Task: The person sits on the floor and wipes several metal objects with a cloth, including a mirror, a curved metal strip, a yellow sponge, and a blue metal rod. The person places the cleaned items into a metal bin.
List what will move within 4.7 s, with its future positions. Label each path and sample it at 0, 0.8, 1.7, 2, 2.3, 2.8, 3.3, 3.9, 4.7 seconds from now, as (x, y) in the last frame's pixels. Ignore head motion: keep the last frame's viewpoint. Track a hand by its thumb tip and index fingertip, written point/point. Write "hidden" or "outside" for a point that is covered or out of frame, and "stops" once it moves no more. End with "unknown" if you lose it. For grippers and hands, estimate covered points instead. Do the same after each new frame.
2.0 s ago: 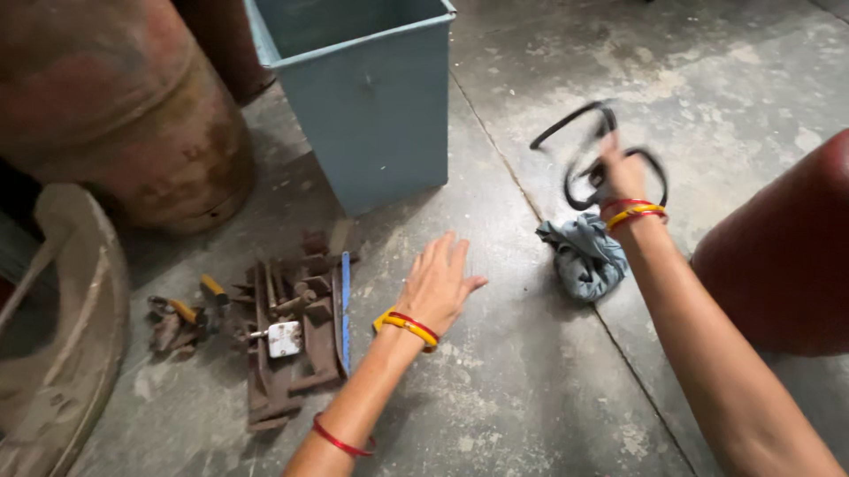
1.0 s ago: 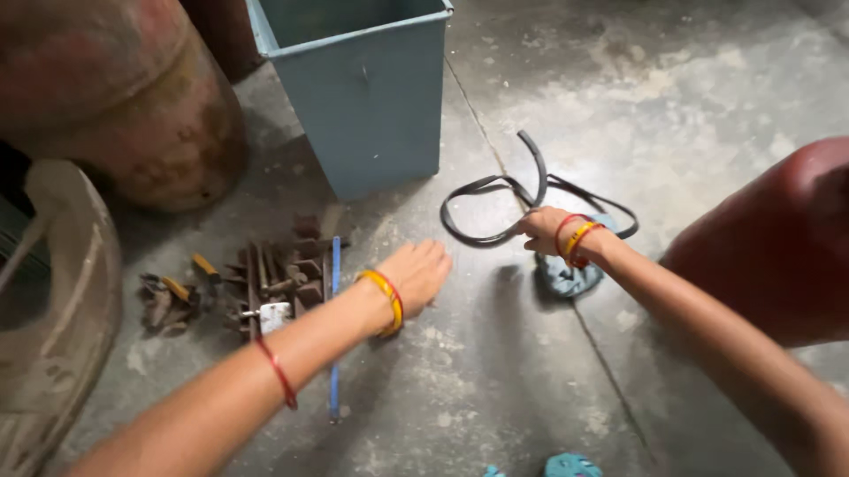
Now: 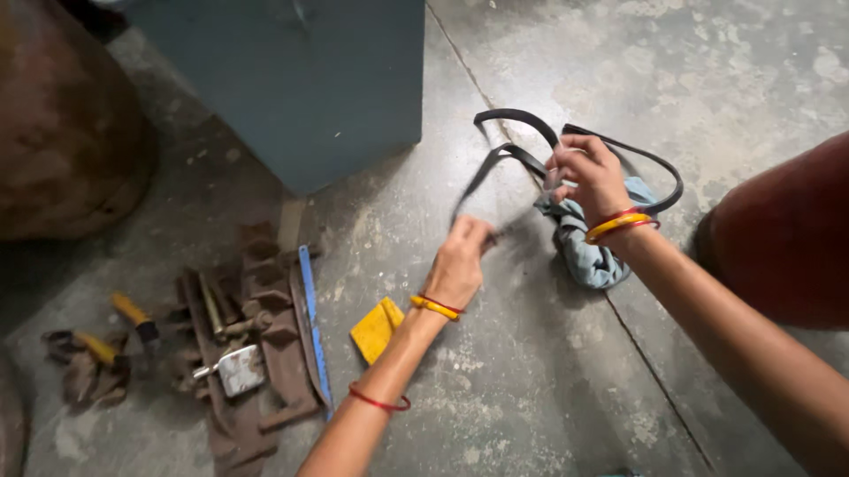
black curved rubber strip: (537, 192) (505, 288) (438, 265) (472, 309) (491, 360) (507, 384) (497, 412) (500, 406) (543, 381)
grey-blue cloth: (594, 249) (594, 249) (666, 305) (691, 311) stops
left hand: (478, 243)/(487, 231) (448, 314)/(434, 281) (425, 307)/(427, 304) (445, 364)/(446, 342) (433, 389)/(452, 376) (436, 392)/(454, 386) (442, 386)/(438, 353) (420, 404)/(419, 371) (450, 336)/(444, 328)
right hand: (565, 157)/(563, 150) (555, 226)/(557, 223) (636, 268)/(643, 262) (578, 229)/(578, 241) (567, 192)/(551, 183) (582, 234)/(564, 218) (538, 242)/(534, 212) (567, 240)/(565, 217) (625, 235)/(614, 208)

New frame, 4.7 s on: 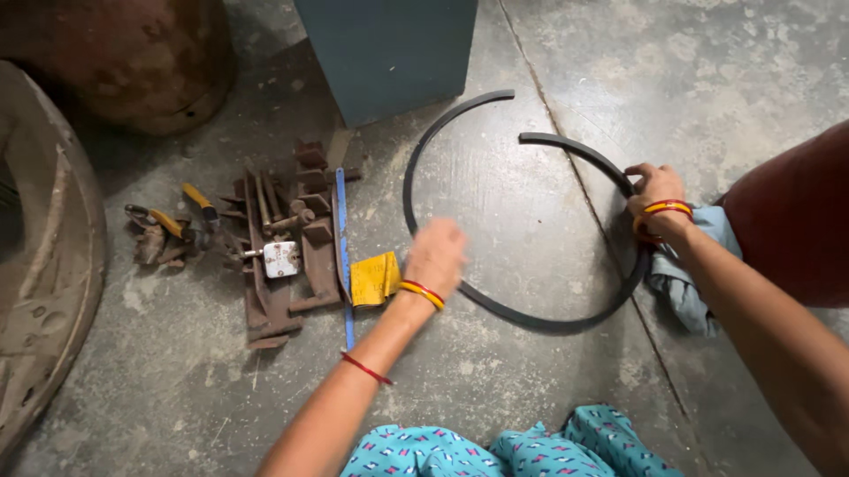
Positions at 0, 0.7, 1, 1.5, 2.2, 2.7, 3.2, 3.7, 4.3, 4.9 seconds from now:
black curved rubber strip: (537, 325) (496, 279) (486, 281) (479, 262) (477, 285) (470, 288) (461, 276) (476, 282) (481, 283) (469, 283)
left hand: (461, 257)/(457, 248) (452, 261)/(455, 262) (441, 261)/(442, 262) (470, 269)/(473, 254) (449, 284)/(462, 278) (453, 291)/(456, 280) (450, 289)/(450, 260) (447, 302)/(451, 269) (456, 296)/(460, 278) (447, 240)/(391, 215)
right hand: (636, 196)/(630, 171) (517, 179)/(513, 170) (522, 255)/(505, 246) (485, 277)/(491, 257) (473, 252)/(469, 228) (479, 262)/(461, 249) (473, 298)/(464, 267) (507, 255)/(489, 252) (520, 219)/(526, 191) (509, 208)/(506, 176)

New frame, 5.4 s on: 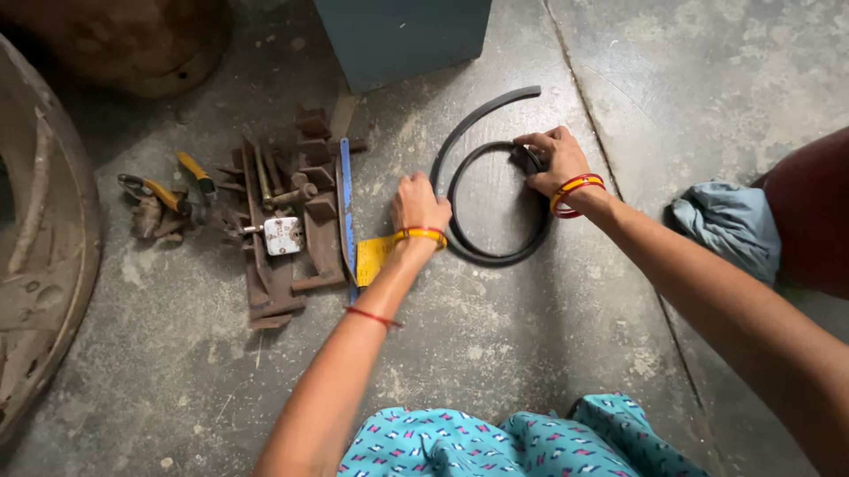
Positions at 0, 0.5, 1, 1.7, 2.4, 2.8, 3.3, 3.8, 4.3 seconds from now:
black curved rubber strip: (494, 260) (492, 252) (493, 253) (493, 260) (511, 181) outside outside outside hidden
left hand: (437, 194)/(421, 184) (457, 189)/(445, 162) (458, 187)/(446, 165) (462, 211)/(442, 178) (457, 125)/(445, 80) outside outside outside outside
right hand: (533, 179)/(519, 142) (524, 183)/(523, 124) (527, 182)/(541, 120) (532, 184)/(565, 177) (540, 117)/(527, 110) outside outside outside outside

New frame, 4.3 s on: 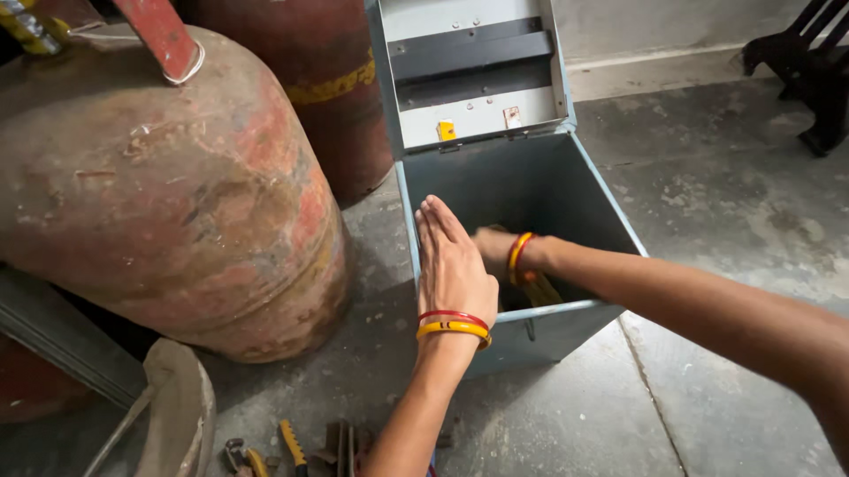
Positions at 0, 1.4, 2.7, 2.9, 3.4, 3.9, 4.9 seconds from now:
grey-blue cloth: outside outside outside outside outside (584, 459) outside
left hand: (463, 265)/(429, 199) outside/(589, 430) outside/(460, 476) outside outside (485, 457)/(491, 458) outside
right hand: (483, 271)/(481, 263) outside/(569, 452) outside outside outside/(651, 467) outside/(611, 470) outside/(576, 472)

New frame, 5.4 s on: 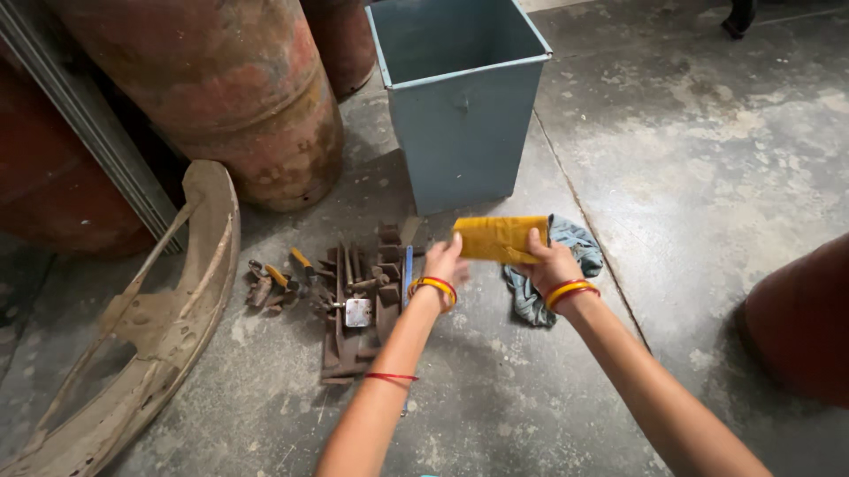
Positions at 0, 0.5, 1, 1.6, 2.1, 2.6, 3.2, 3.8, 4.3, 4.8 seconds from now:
grey-blue cloth: (554, 269) (554, 269) (516, 247) (486, 271) (515, 216) (520, 209) (509, 296) (512, 289) stops
yellow sandpaper sheet: (500, 240) (447, 267) (476, 274) (465, 207) (488, 229) (489, 237) (430, 215) (452, 225) (491, 214) (493, 218)
left hand: (459, 233)/(461, 243) (411, 235)/(463, 237) (467, 231)/(490, 228) (443, 198)/(472, 197) (470, 197)/(503, 210) (467, 197)/(504, 187) (404, 190)/(440, 192) (424, 195)/(462, 202) (475, 225)/(478, 210) (476, 210)/(479, 212)
right hand: (527, 233)/(511, 232) (517, 287)/(525, 253) (477, 226)/(486, 205) (471, 257)/(475, 242) (503, 200)/(508, 187) (505, 154)/(506, 145) (503, 262)/(493, 252) (508, 223)/(512, 223) (509, 219)/(507, 205) (517, 211)/(506, 195)

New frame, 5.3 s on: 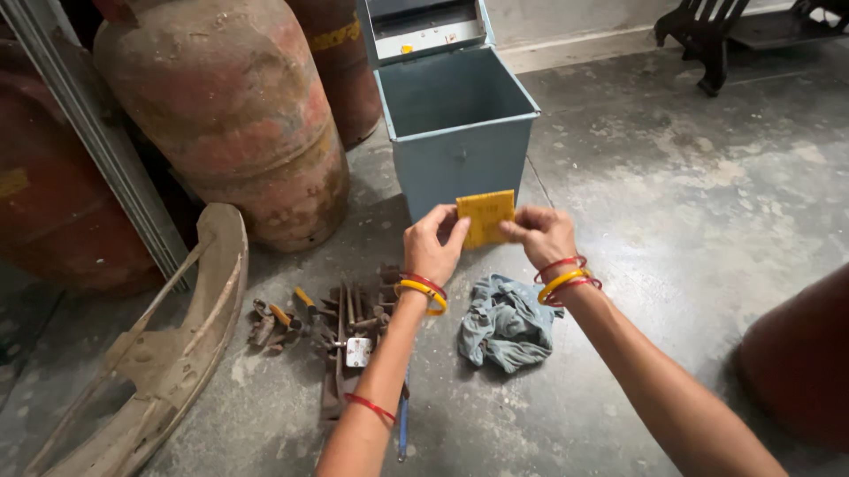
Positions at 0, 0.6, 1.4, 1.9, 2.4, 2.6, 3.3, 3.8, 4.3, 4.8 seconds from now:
grey-blue cloth: (507, 325) (507, 325) (507, 325) (507, 325) (507, 325) (507, 325) (507, 325) (507, 325) (507, 325) (574, 330)
yellow sandpaper sheet: (486, 219) (418, 108) hidden hidden hidden hidden hidden hidden hidden hidden
blue hacksaw blade: (403, 384) (403, 384) (403, 384) (403, 384) (403, 384) (403, 384) (403, 384) (403, 384) (427, 372) (476, 365)
left hand: (467, 216)/(459, 209) (419, 215)/(400, 193) (406, 244)/(383, 221) (448, 339)/(429, 290) (409, 359)/(408, 339) (411, 363)/(403, 352) (399, 358)/(387, 351) (401, 353)/(392, 348) (430, 358)/(413, 336) (476, 371)/(467, 349)
right hand: (503, 223)/(506, 222) (434, 115)/(433, 79) (456, 151)/(432, 121) (441, 310)/(426, 256) (463, 346)/(467, 313) (463, 345)/(467, 312) (491, 377)/(487, 345) (501, 386)/(495, 354) (499, 385)/(503, 343) (567, 333)/(570, 304)

